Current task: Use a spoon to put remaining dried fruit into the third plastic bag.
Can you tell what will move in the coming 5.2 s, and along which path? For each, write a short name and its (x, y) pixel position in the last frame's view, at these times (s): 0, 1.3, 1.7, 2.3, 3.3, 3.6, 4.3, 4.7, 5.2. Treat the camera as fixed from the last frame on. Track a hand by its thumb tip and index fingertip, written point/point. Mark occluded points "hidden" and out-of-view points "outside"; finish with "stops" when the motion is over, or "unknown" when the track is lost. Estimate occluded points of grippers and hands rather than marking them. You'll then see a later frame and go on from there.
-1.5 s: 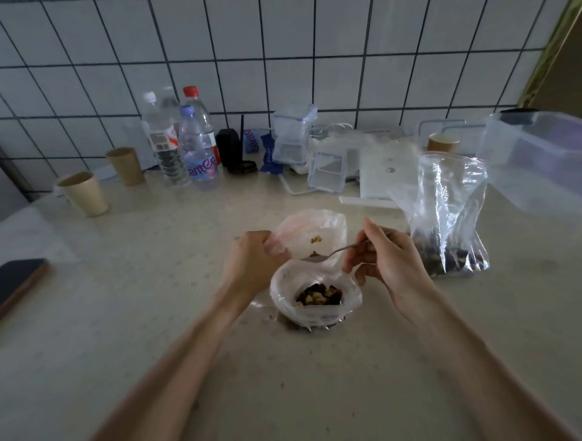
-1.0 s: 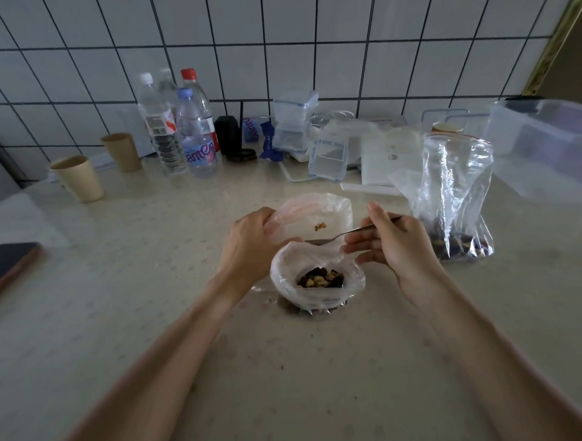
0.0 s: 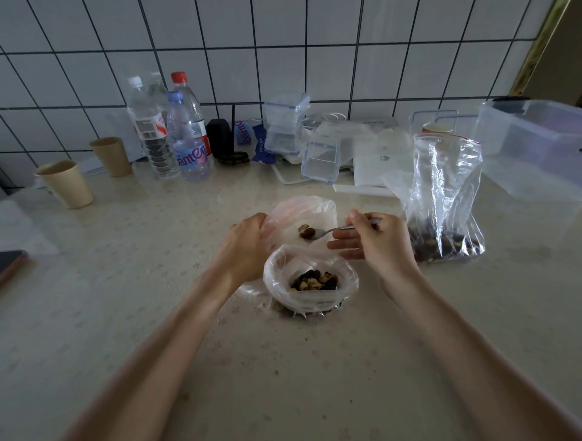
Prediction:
metal spoon: (340, 228) (332, 230) (339, 226) (344, 224) (336, 236) (334, 233) (351, 204) (364, 224) (360, 256)
left hand: (280, 240)/(272, 239) (298, 226)/(298, 229) (283, 233)/(284, 229) (276, 230)/(268, 242) (307, 238)/(286, 233) (298, 245)/(285, 225) (292, 222)/(271, 201) (279, 233)/(273, 239) (274, 249)/(268, 271)
right hand: (353, 212)/(344, 227) (346, 217)/(332, 229) (359, 214)/(343, 224) (362, 210)/(348, 221) (353, 225)/(339, 234) (357, 221)/(341, 232) (378, 189)/(358, 202) (397, 203)/(377, 221) (376, 246)/(363, 258)

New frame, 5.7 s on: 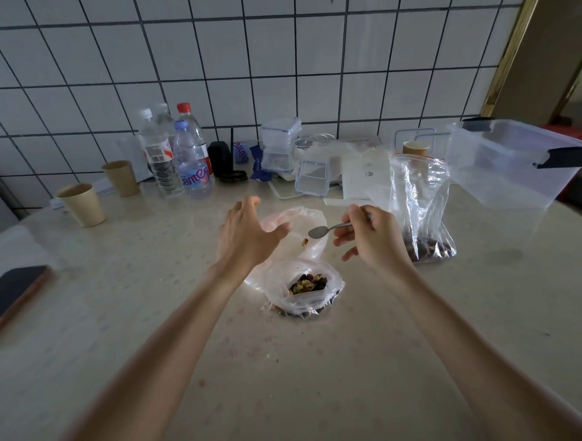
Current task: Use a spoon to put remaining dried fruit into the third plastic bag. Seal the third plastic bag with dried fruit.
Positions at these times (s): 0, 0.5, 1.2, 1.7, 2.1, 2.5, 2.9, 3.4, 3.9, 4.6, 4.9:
metal spoon: (338, 225) (334, 239) (337, 223) (349, 256) (339, 234) (313, 248) (317, 250) (324, 250) hidden hidden hidden
thin white and pink plastic bag: (291, 236) (300, 236) (297, 241) (288, 261) stops
left hand: (289, 223)/(258, 203) (297, 231)/(287, 238) (287, 232)/(267, 214) (283, 261)/(275, 270) (274, 262)/(272, 271) (273, 259)/(270, 278) (258, 266)/(272, 290) (293, 284)/(284, 282) (280, 260)/(270, 271) (273, 261)/(266, 254) (260, 249)/(257, 265)
right hand: (353, 208)/(344, 224) (351, 227)/(340, 238) (362, 212)/(346, 220) (374, 236)/(360, 255) (362, 216)/(349, 233) (331, 229)/(330, 251) (344, 248)/(348, 263) (322, 279)/(334, 278) (327, 258)/(332, 275) (336, 258)/(351, 262) (338, 255)/(345, 261)

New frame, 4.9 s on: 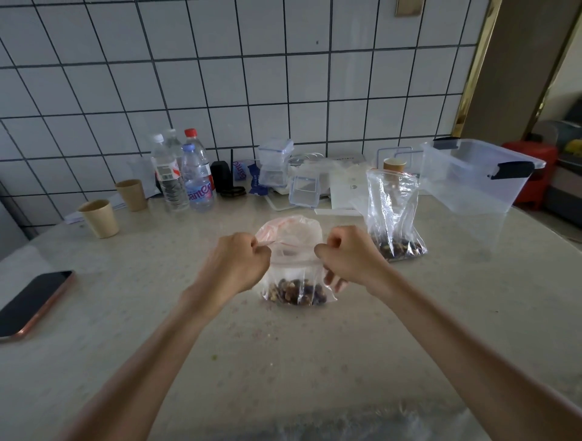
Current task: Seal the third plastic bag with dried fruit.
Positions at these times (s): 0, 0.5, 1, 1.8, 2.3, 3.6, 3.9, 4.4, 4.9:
clear zip bag of dried fruit: (295, 275) (295, 268) (295, 266) (305, 261) (308, 263) (300, 262) (297, 273) (299, 278) (296, 268)
left hand: (261, 248)/(258, 261) (284, 242)/(286, 246) (273, 242)/(273, 243) (271, 221)/(275, 218) (290, 212)/(288, 212) (270, 241)/(261, 229) (301, 258)/(281, 221) (300, 244)/(296, 239) (296, 242)/(273, 253)
right hand: (324, 251)/(330, 254) (313, 256)/(317, 251) (313, 233)/(309, 247) (322, 220)/(331, 227) (317, 228)/(317, 233) (324, 237)/(327, 229) (319, 253)/(320, 223) (309, 241)/(302, 236) (305, 233)/(308, 228)

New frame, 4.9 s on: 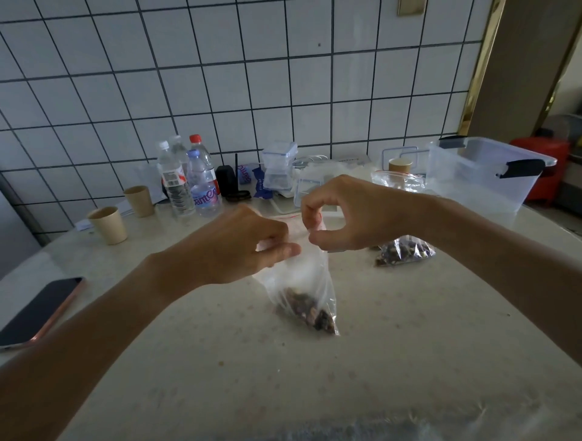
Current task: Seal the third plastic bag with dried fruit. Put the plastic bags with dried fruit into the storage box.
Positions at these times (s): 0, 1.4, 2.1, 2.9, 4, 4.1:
clear zip bag of dried fruit: (301, 274) (301, 256) (300, 260) (408, 231) stops
left hand: (300, 248)/(278, 258) (272, 225)/(260, 210) (288, 272)/(290, 276) (320, 305)/(319, 302) (343, 349)/(360, 344) (343, 315)/(362, 315)
right hand: (309, 238)/(313, 233) (328, 218)/(317, 201) (311, 293)/(318, 255) (425, 246)/(424, 256) outside outside

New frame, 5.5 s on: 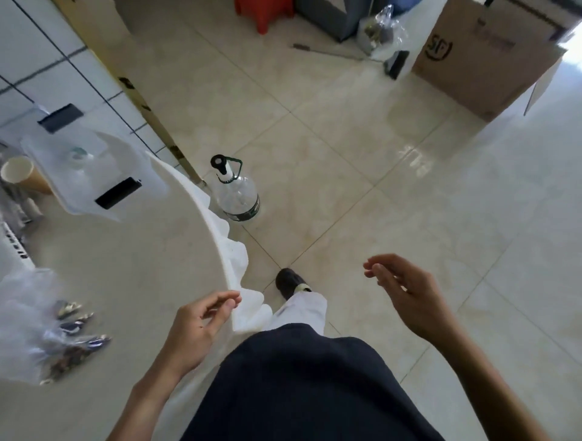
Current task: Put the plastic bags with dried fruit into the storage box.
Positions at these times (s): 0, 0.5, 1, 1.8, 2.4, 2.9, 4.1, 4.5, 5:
clear storage box with black latches: (91, 168) (91, 168) (91, 168) (154, 177) (276, 293) (218, 431) (143, 345) (114, 298) (123, 284)
left hand: (232, 302)/(241, 295) (168, 233)/(175, 227) (158, 222)/(152, 216) (292, 217)/(282, 220) (415, 304)/(403, 307) outside outside outside outside
right hand: (377, 268)/(367, 264) (261, 137)/(254, 137) (131, 124)/(133, 126) (176, 148)/(161, 149) (275, 253)/(268, 258) (215, 382)/(207, 389) (178, 323)/(175, 328) (133, 268)/(141, 272) (126, 251)/(144, 242)

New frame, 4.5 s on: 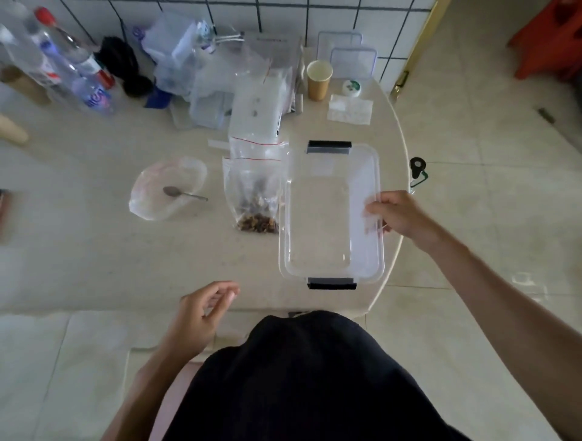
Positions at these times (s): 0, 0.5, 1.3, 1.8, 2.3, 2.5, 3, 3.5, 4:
clear zip bag of dried fruit: (254, 195) (254, 195) (252, 197) (243, 213) (227, 220) stops
left hand: (232, 295)/(240, 288) (232, 286)/(240, 282) (229, 179)/(234, 171) (212, 203)/(204, 201) (206, 201)/(204, 195) (201, 196)/(204, 198) (200, 191)/(204, 196) (207, 195)/(209, 198) (211, 203)/(210, 201)
right hand: (369, 209)/(366, 215) (370, 192)/(377, 193) (264, 179)/(267, 166) (252, 210)/(258, 210) (216, 204)/(225, 206) (216, 199)/(219, 206) (211, 196)/(215, 202) (208, 198)/(212, 200) (221, 201)/(225, 202)

